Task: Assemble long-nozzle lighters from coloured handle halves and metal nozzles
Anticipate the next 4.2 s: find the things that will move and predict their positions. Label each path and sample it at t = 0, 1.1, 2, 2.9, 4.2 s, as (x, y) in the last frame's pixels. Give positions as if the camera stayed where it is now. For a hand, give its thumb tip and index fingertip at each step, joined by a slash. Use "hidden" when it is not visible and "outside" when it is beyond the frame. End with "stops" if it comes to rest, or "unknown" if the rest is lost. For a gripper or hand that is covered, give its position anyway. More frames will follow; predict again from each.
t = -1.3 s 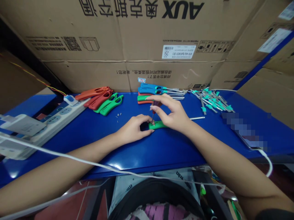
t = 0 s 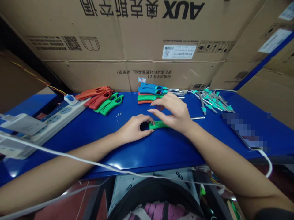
right hand: (151, 112)/(149, 107) (153, 108)/(144, 103) (150, 110)/(148, 106) (152, 108)/(148, 108) (152, 109)/(141, 107)

